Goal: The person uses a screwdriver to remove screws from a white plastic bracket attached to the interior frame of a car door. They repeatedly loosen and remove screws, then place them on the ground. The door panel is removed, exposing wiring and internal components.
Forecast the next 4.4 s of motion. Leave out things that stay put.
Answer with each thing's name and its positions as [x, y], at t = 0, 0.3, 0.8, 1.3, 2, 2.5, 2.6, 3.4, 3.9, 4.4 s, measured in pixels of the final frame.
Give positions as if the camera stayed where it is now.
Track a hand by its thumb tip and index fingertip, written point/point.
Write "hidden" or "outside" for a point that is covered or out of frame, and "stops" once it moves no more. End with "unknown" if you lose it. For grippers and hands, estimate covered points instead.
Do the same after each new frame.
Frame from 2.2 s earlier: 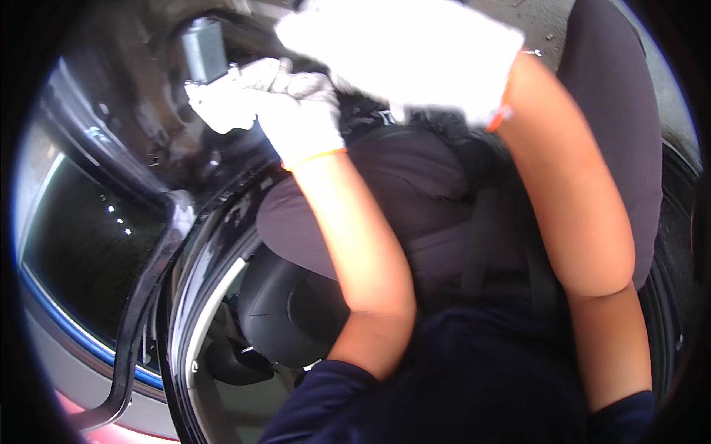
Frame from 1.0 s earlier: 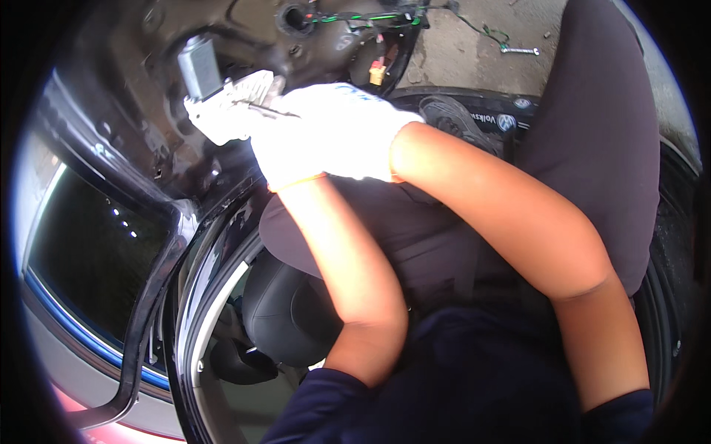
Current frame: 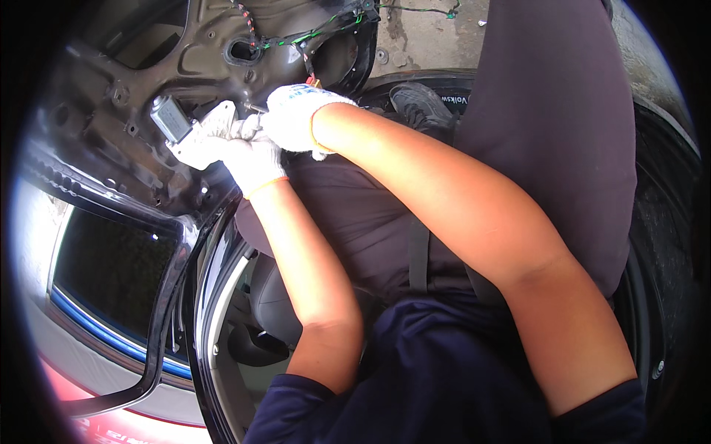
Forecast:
black-handled socket screwdriver: [261, 111] [258, 97] [257, 101] [276, 105] [243, 123] [254, 118] [256, 126] [226, 132] [258, 151] [262, 142]
left hand: [190, 140]/[223, 113] [195, 144]/[226, 123] [210, 148]/[233, 121] [199, 150]/[229, 117] [194, 134]/[241, 103] [202, 139]/[248, 109] [210, 142]/[251, 114] [241, 108]/[262, 91] [244, 94]/[258, 87] [260, 70]/[283, 77]
right hand: [263, 132]/[288, 138] [258, 116]/[276, 124] [260, 107]/[277, 119] [288, 127]/[293, 109] [283, 177]/[282, 158] [251, 133]/[257, 132] [263, 136]/[265, 126] [230, 152]/[240, 129] [258, 171]/[269, 145] [264, 158]/[278, 143]

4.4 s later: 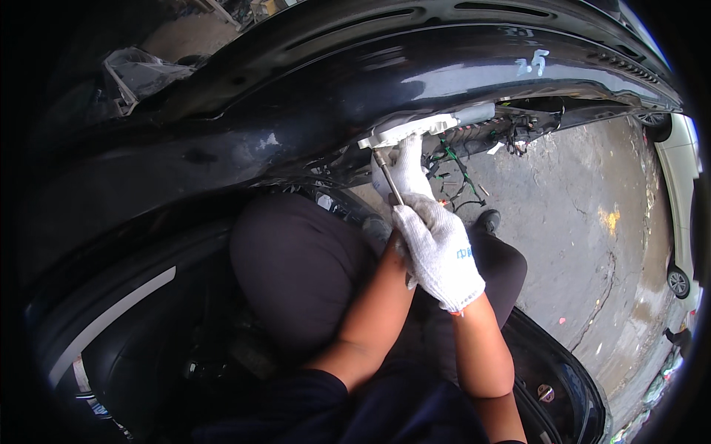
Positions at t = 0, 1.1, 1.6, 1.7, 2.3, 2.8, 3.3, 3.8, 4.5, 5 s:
black-handled socket screwdriver: [394, 191] [451, 269] [441, 298] [436, 300] [434, 286] [440, 295] [430, 273] [432, 265] [407, 214] [406, 214]
small silver screw: hidden [410, 210] hidden hidden hidden hidden [388, 215] [391, 202] [363, 142] [362, 142]
left hand: [409, 134]/[400, 153] [388, 192]/[420, 191] [406, 209]/[426, 202] [396, 203]/[412, 192] [408, 213]/[417, 195] [390, 204]/[391, 191] [369, 192]/[374, 185] [371, 190]/[380, 184] [356, 185]/[370, 179] [354, 182]/[367, 175]
right hand: [402, 211]/[394, 205] [451, 290]/[439, 273] [448, 325]/[438, 301] [443, 324]/[434, 302] [440, 314]/[440, 286] [445, 356]/[464, 279] [447, 305]/[446, 278] [448, 291]/[441, 269] [422, 242]/[419, 222] [417, 242]/[415, 223]

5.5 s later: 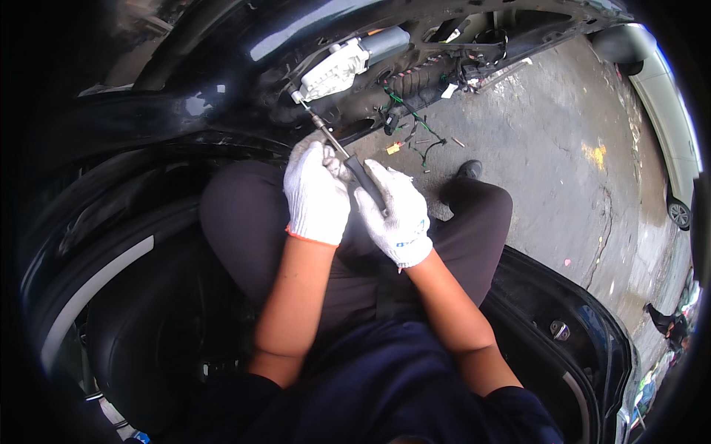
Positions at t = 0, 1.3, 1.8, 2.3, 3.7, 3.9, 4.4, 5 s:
black-handled socket screwdriver: [349, 161] [360, 162] [355, 162] [350, 157] [340, 158] [324, 153] [330, 145] [346, 156]
left hand: [313, 141]/[324, 134] [334, 118]/[345, 130] [328, 118]/[337, 129] [321, 114]/[331, 125] [284, 96]/[296, 102] [277, 97]/[289, 106] [284, 98]/[303, 101] [315, 129]/[325, 127]
right hand: [362, 191]/[372, 161] [364, 176]/[368, 164] [342, 176]/[353, 173] [352, 165]/[359, 162] [344, 150]/[325, 179] [318, 157]/[323, 168] [344, 138]/[327, 165] [352, 160]/[348, 168]

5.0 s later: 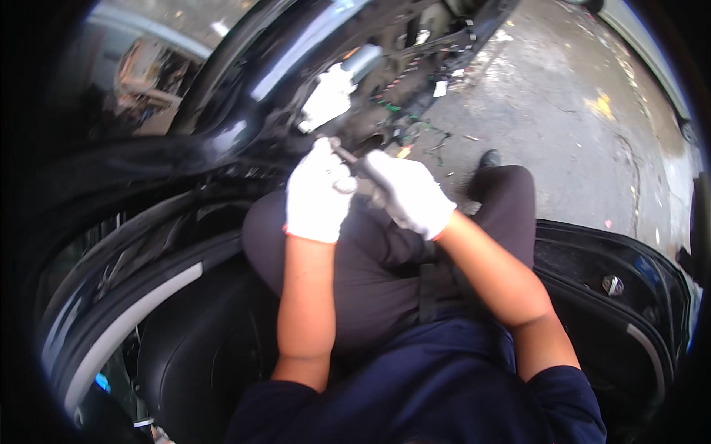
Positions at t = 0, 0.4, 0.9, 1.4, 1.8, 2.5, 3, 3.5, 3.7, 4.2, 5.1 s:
left hand: [328, 150]/[336, 147] [283, 150]/[302, 144] [286, 155]/[296, 141] [297, 157]/[311, 147] [284, 159]/[289, 153] [282, 162]/[289, 148] [279, 162]/[285, 149] [277, 158]/[284, 148] stops
right hand: [365, 166]/[365, 177] [371, 165]/[366, 179] [360, 181]/[373, 163] [359, 179]/[366, 165] [364, 172]/[365, 161] [359, 173]/[365, 148] [361, 166]/[359, 179] [367, 169]/[362, 165] [370, 176]/[369, 150] [365, 197]/[366, 151] [372, 193]/[363, 154]

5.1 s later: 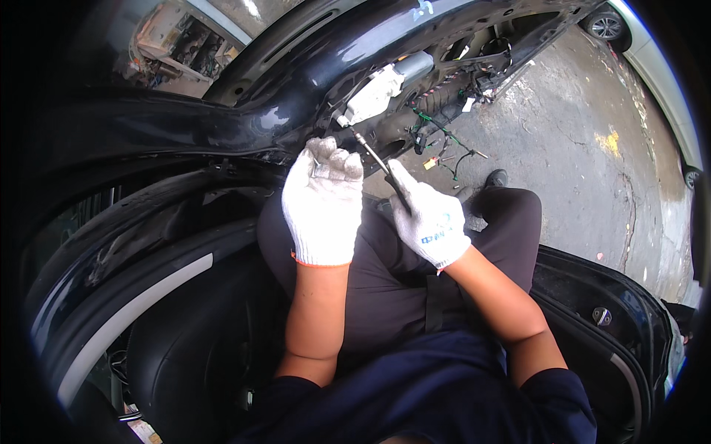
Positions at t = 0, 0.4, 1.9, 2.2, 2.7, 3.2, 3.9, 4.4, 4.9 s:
black-handled socket screwdriver: [390, 176] [386, 175] [380, 160] [381, 164] [379, 175] [393, 224] [394, 218] [430, 205] [425, 176]
small silver screw: [315, 165] [316, 164] hidden hidden hidden [344, 171] [349, 165] [371, 145] [391, 129]
left hand: [307, 149]/[316, 144] [307, 150]/[316, 145] [304, 149]/[314, 146] [304, 148]/[313, 146] [310, 151]/[320, 145] [324, 151]/[337, 141] [329, 150]/[343, 140] [391, 145]/[396, 143] [375, 123]/[394, 116]
right hand: [396, 201]/[395, 161] [391, 199]/[391, 158] [404, 201]/[386, 160] [396, 199]/[384, 157] [385, 208]/[385, 160] [405, 254]/[399, 213] [407, 243]/[399, 209] [435, 234]/[437, 199] [430, 202]/[431, 170]

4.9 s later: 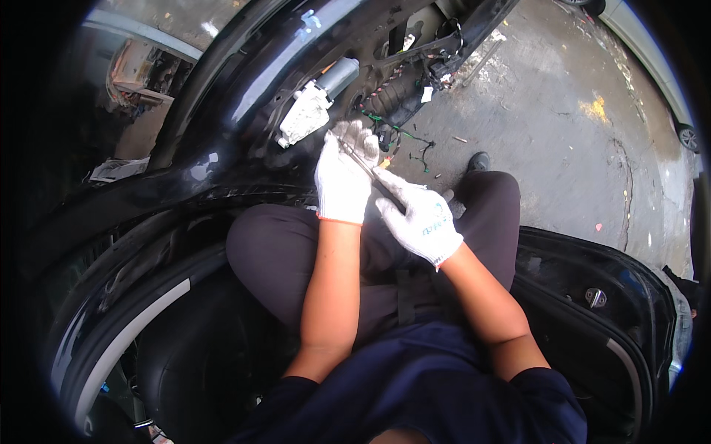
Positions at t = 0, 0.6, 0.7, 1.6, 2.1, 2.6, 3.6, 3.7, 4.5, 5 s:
black-handled socket screwdriver: [375, 180] [352, 163] [351, 165] [342, 146] [351, 151] [376, 148] [387, 151] [392, 151] [394, 143] [384, 140]
small silver screw: [337, 139] [310, 110] [313, 112] [305, 112] [309, 108] [327, 108] hidden hidden hidden [327, 103]
left hand: [325, 133]/[341, 124] [294, 108]/[315, 93] [293, 112]/[314, 97] [285, 111]/[301, 96] [288, 107]/[319, 95] [321, 115]/[343, 101] [335, 104]/[349, 97] [335, 103]/[350, 96] [334, 102]/[348, 93] [329, 119]/[343, 103]
right hand: [383, 204]/[381, 172] [363, 193]/[360, 154] [362, 194]/[358, 158] [365, 180]/[355, 148] [366, 174]/[360, 138] [391, 157]/[383, 145] [411, 149]/[393, 155] [427, 137]/[395, 163] [418, 135]/[395, 155] [402, 143]/[399, 146]

